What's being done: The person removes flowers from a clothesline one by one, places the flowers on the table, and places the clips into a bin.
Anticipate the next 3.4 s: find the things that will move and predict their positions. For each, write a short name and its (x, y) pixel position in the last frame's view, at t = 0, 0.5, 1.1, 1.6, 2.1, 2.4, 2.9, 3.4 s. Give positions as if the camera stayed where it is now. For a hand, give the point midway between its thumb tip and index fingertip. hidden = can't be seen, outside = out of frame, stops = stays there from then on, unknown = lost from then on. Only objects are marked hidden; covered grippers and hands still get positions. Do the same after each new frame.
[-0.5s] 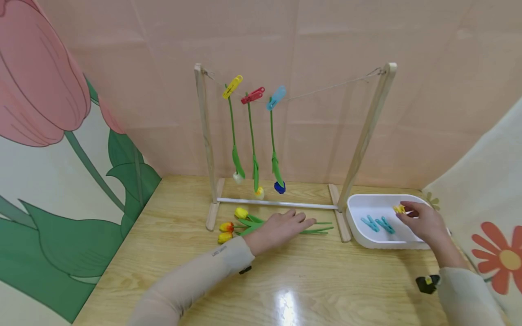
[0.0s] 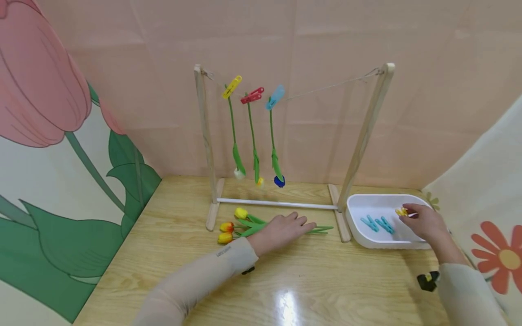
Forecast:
yellow clothespin: (402, 213) (396, 225) (396, 225) (396, 225) (396, 225) hidden hidden hidden
left hand: (314, 227) (311, 225) (306, 205) (298, 179) (285, 159) (282, 152) (281, 141) (283, 131)
right hand: (413, 213) (412, 208) (395, 189) (381, 170) (368, 149) (353, 136) (334, 118) (310, 98)

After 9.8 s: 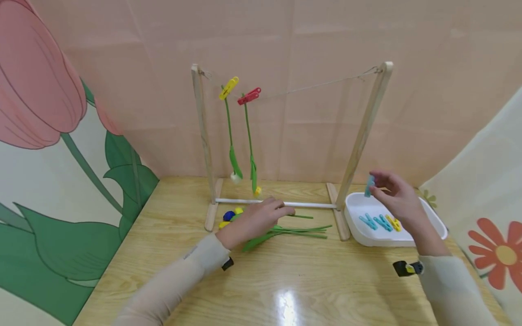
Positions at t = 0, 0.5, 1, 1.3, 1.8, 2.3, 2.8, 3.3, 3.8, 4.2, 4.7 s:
light blue clothespin: (369, 186) (378, 192) (378, 200) (374, 204) (367, 214) (371, 222) (371, 222) (371, 222) (371, 222) hidden hidden
blue tulip: (268, 215) (269, 220) (270, 226) (270, 228) stops
left hand: (295, 215) (300, 222) (303, 231) (304, 234) (305, 236) (302, 230) (297, 209) (289, 190) (275, 167) (264, 153) (258, 140)
right hand: (379, 181) (388, 188) (387, 196) (381, 203) (377, 212) (379, 205) (373, 189) (362, 175) (351, 157) (339, 139) (322, 122)

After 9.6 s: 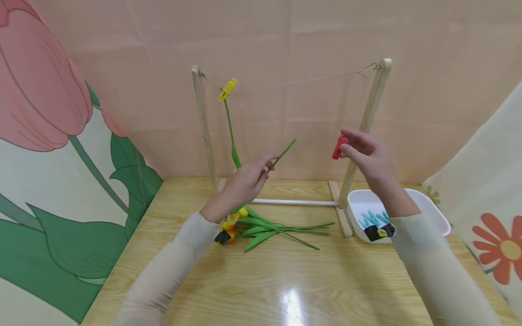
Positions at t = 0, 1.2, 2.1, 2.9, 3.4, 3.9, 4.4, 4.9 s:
red clothespin: (339, 147) (375, 181) (390, 193) (406, 202) (414, 209) (409, 223) stops
white and yellow tulip: (260, 179) (273, 215) (274, 221) stops
left hand: (283, 165) (301, 210) (306, 219) (306, 222) (306, 223) (306, 222) (304, 215) (297, 197)
right hand: (350, 140) (384, 176) (398, 189) (415, 201) (423, 207) (428, 205) (416, 193) (395, 175)

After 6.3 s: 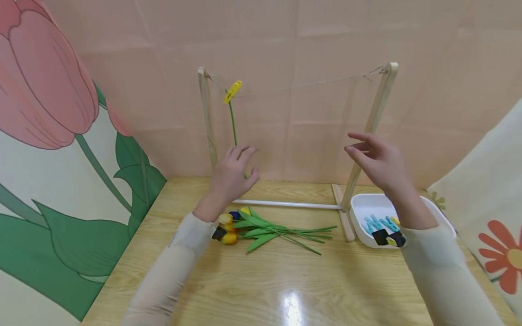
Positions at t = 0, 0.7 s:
left hand: (266, 158) (250, 137)
right hand: (357, 142) (329, 120)

